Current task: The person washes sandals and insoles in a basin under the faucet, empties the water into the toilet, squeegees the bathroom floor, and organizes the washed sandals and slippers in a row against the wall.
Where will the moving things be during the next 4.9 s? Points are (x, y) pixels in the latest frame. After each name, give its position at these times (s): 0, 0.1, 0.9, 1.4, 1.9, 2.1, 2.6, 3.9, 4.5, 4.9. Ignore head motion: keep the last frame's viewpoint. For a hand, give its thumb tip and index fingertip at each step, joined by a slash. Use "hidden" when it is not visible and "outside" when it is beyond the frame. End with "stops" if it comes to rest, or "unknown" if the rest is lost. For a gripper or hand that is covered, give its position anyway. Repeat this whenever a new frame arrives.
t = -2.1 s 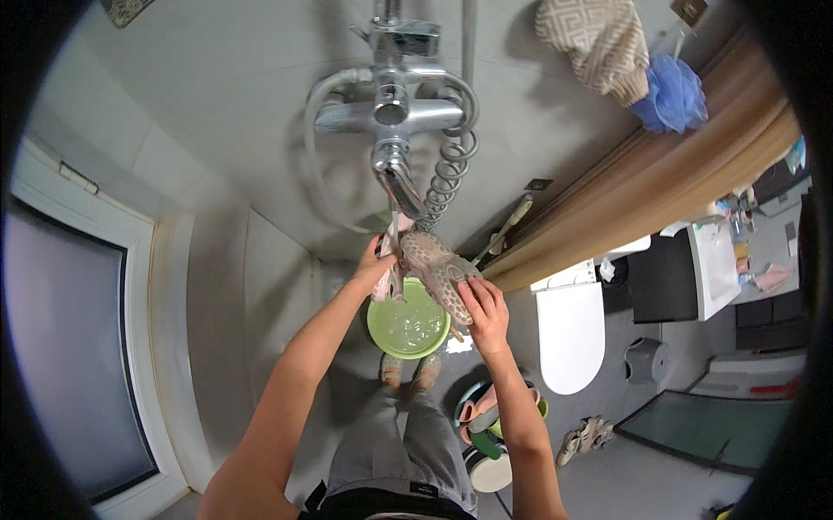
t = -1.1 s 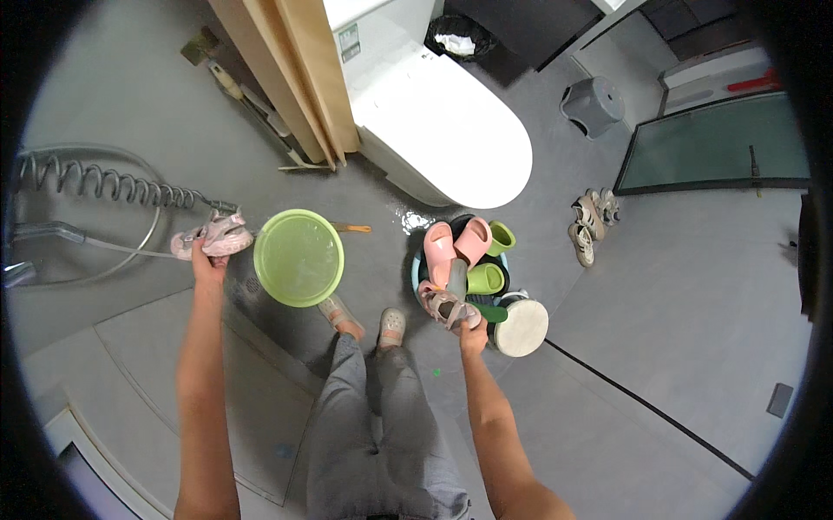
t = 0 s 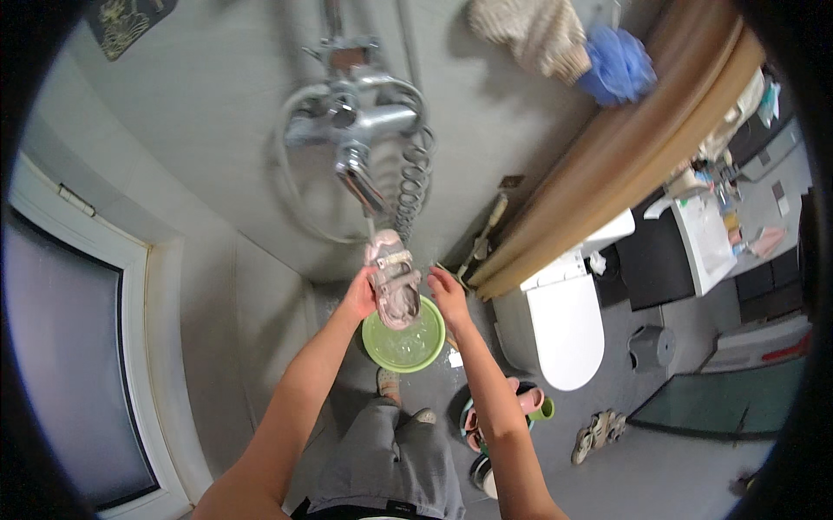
pink strap sandal: (393, 278) (395, 278) (382, 254) (363, 253) (353, 250) (357, 245) (375, 251) (396, 257) (380, 265) (389, 273)
left hand: (373, 264)/(389, 260) (373, 265)/(389, 262) (372, 238)/(375, 240) (377, 234)/(372, 238) (381, 242)/(377, 244) (384, 237)/(379, 244) (372, 230)/(378, 234) (381, 249)/(385, 247) (381, 247)/(383, 246) (393, 245)/(394, 243)
right hand: (433, 277)/(435, 266) (414, 264)/(422, 251) (383, 249)/(396, 248) (378, 249)/(393, 238) (386, 233)/(396, 238) (388, 241)/(398, 237) (381, 246)/(390, 245) (414, 223)/(400, 248) (388, 230)/(395, 219) (396, 224)/(391, 232)

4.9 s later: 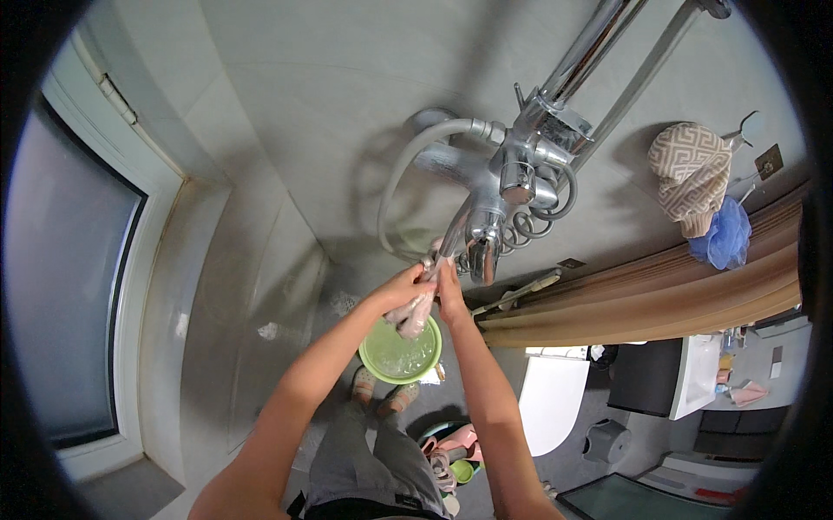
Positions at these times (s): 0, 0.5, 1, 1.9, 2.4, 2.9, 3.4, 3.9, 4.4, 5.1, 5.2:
pink strap sandal: (418, 299) (422, 281) (424, 277) (398, 293) (404, 284) (433, 286) (425, 300) (437, 290) (403, 278) (402, 272) (397, 271)
left hand: (434, 275)/(433, 271) (426, 246)/(424, 254) (416, 283)/(404, 283) (393, 282)/(403, 290) (352, 263)/(382, 261) (406, 266)/(411, 257) (404, 264)/(400, 246) (404, 262)/(411, 238) (374, 263)/(369, 248) (378, 275)/(365, 261) (362, 278)/(346, 264)
right hand: (444, 255)/(432, 257) (432, 266)/(425, 261) (435, 269)/(420, 263) (435, 263)/(427, 259) (443, 281)/(456, 287) (447, 317)/(443, 312) (457, 316)/(449, 328) (474, 306)/(467, 311) (424, 286)/(443, 270) (429, 272)/(437, 254) (422, 274)/(433, 265)

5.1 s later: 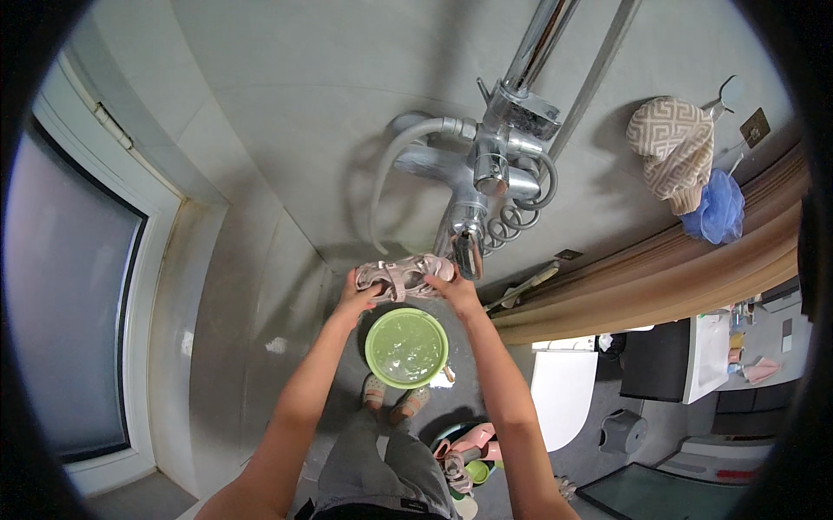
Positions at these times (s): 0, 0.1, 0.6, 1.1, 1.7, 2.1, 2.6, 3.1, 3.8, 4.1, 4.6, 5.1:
pink strap sandal: (404, 277) (398, 277) (409, 267) (430, 271) (419, 273) (436, 276) (430, 285) (427, 286) (417, 329) (438, 369) (390, 374) (382, 371)
chrome faucet lever: (467, 252) (467, 252) (444, 248) (461, 248) (457, 248) (468, 254) (463, 251) (466, 253) (467, 226) stops
left hand: (380, 281)/(367, 269) (364, 285)/(349, 273) (398, 254)/(410, 253) (414, 246)/(423, 247) (422, 254)/(419, 256) (432, 254)/(432, 263) (438, 270)/(435, 264) (444, 283)/(436, 271) (396, 310)/(410, 305) (411, 353)/(414, 341) (383, 344)/(399, 349) (373, 349)/(385, 351)
right hand: (429, 274)/(436, 257) (422, 277)/(433, 268) (429, 282)/(444, 260) (464, 265)/(464, 259) (463, 263)/(463, 262) (474, 270)/(474, 265) (471, 268)/(470, 270) (474, 261)/(477, 251) (433, 325)/(442, 330) (430, 370)/(439, 360) (376, 404)/(404, 375) (370, 401)/(399, 374)

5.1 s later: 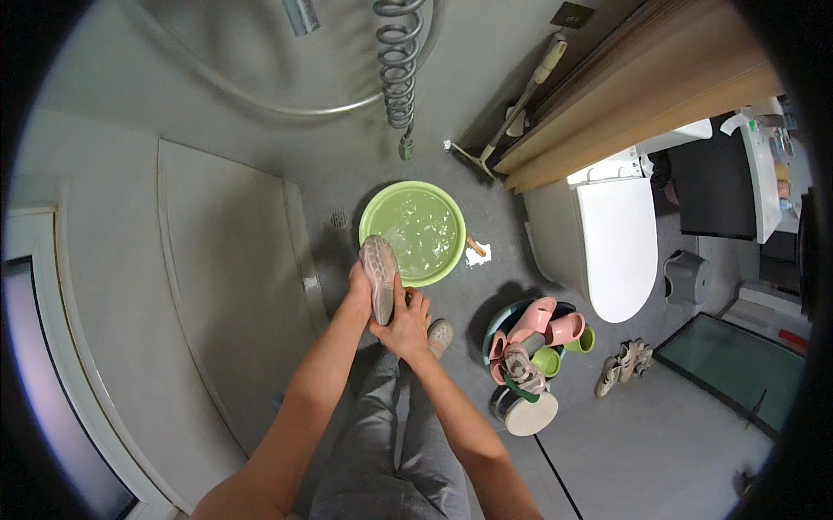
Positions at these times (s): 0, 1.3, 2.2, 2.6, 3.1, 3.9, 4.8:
pink strap sandal: (379, 277) (543, 363) stops
light green plastic basin: (413, 233) (413, 233) (413, 233) (413, 233) (413, 233) (424, 249) (578, 300)
white toilet lid and seat: (617, 248) (628, 250) (713, 178) (721, 186) stops
left hand: (363, 251)/(380, 247) (564, 287)/(557, 288) (623, 146)/(617, 131) (502, 228)/(500, 228) (358, 279)/(352, 269) (366, 255)/(362, 246) (534, 251)/(519, 246)
right hand: (377, 325)/(402, 274) (573, 336)/(578, 332) (564, 320)/(559, 316) (527, 320)/(521, 316) (470, 272)/(477, 264) (490, 249)/(477, 259) (619, 338)/(603, 336)

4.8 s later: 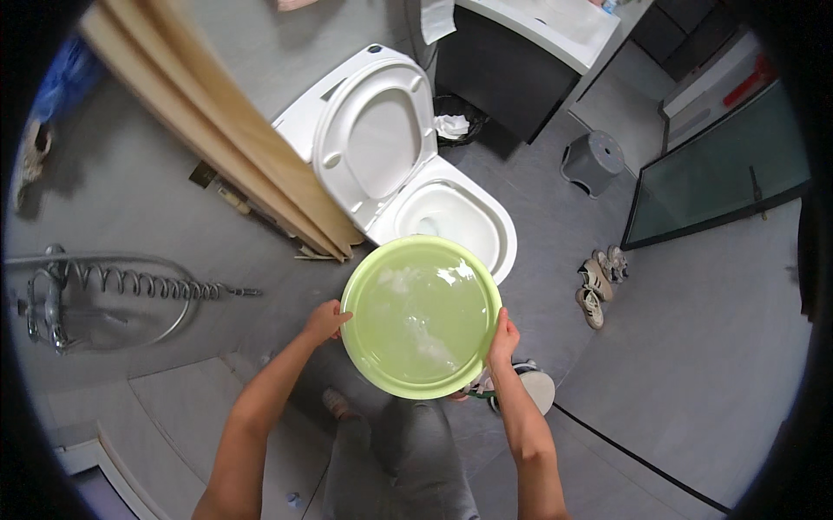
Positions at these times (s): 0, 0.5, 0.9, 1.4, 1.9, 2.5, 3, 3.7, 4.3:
light green plastic basin: (420, 316) (442, 305) (437, 308) (428, 309) (423, 304) (419, 291) (429, 265) (431, 245) (296, 345)
chrome faucet lever: (57, 334) (57, 334) (57, 334) (57, 334) (57, 334) (57, 334) (57, 334) (57, 334) (102, 315)
left hand: (351, 311)/(338, 316) (373, 290)/(364, 293) (370, 289)/(363, 292) (363, 283)/(354, 290) (361, 270)/(350, 276) (363, 235)/(362, 239) (429, 173)/(422, 171) (438, 171)/(435, 171) (103, 322)/(110, 311)
right hand: (505, 307)/(489, 316) (520, 302)/(505, 311) (512, 307)/(500, 312) (504, 308)/(493, 313) (497, 303)/(486, 308) (488, 299)/(476, 302) (478, 303)/(477, 309) (472, 297)/(466, 298) (361, 334)/(365, 335)

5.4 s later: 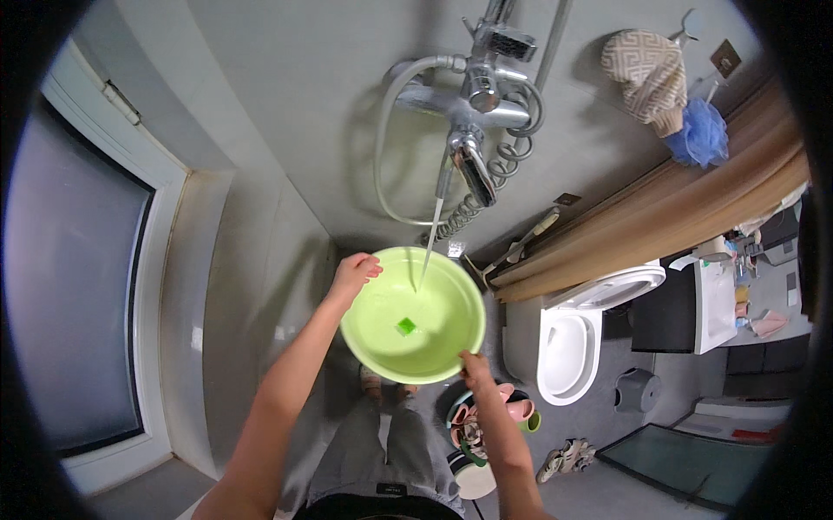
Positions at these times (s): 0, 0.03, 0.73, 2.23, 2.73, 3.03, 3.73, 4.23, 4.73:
light green plastic basin: (413, 315) (418, 313) (400, 287) (442, 347) (425, 325) (445, 344) (453, 390) (506, 455) (529, 471)
left hand: (370, 255)/(375, 259) (369, 259)/(374, 264) (352, 293)/(356, 294) (343, 324)/(347, 330) (343, 344)/(347, 348) (346, 337)/(348, 341) (414, 350)/(411, 351) (462, 392)/(457, 391) (468, 413)/(461, 411)
right hand: (458, 344)/(458, 345) (466, 346)/(466, 346) (427, 329)/(429, 330) (454, 350)/(465, 351) (428, 324)/(432, 325) (417, 328)/(420, 333) (448, 377)/(447, 383) (504, 489)/(498, 490) (523, 474)/(517, 472)

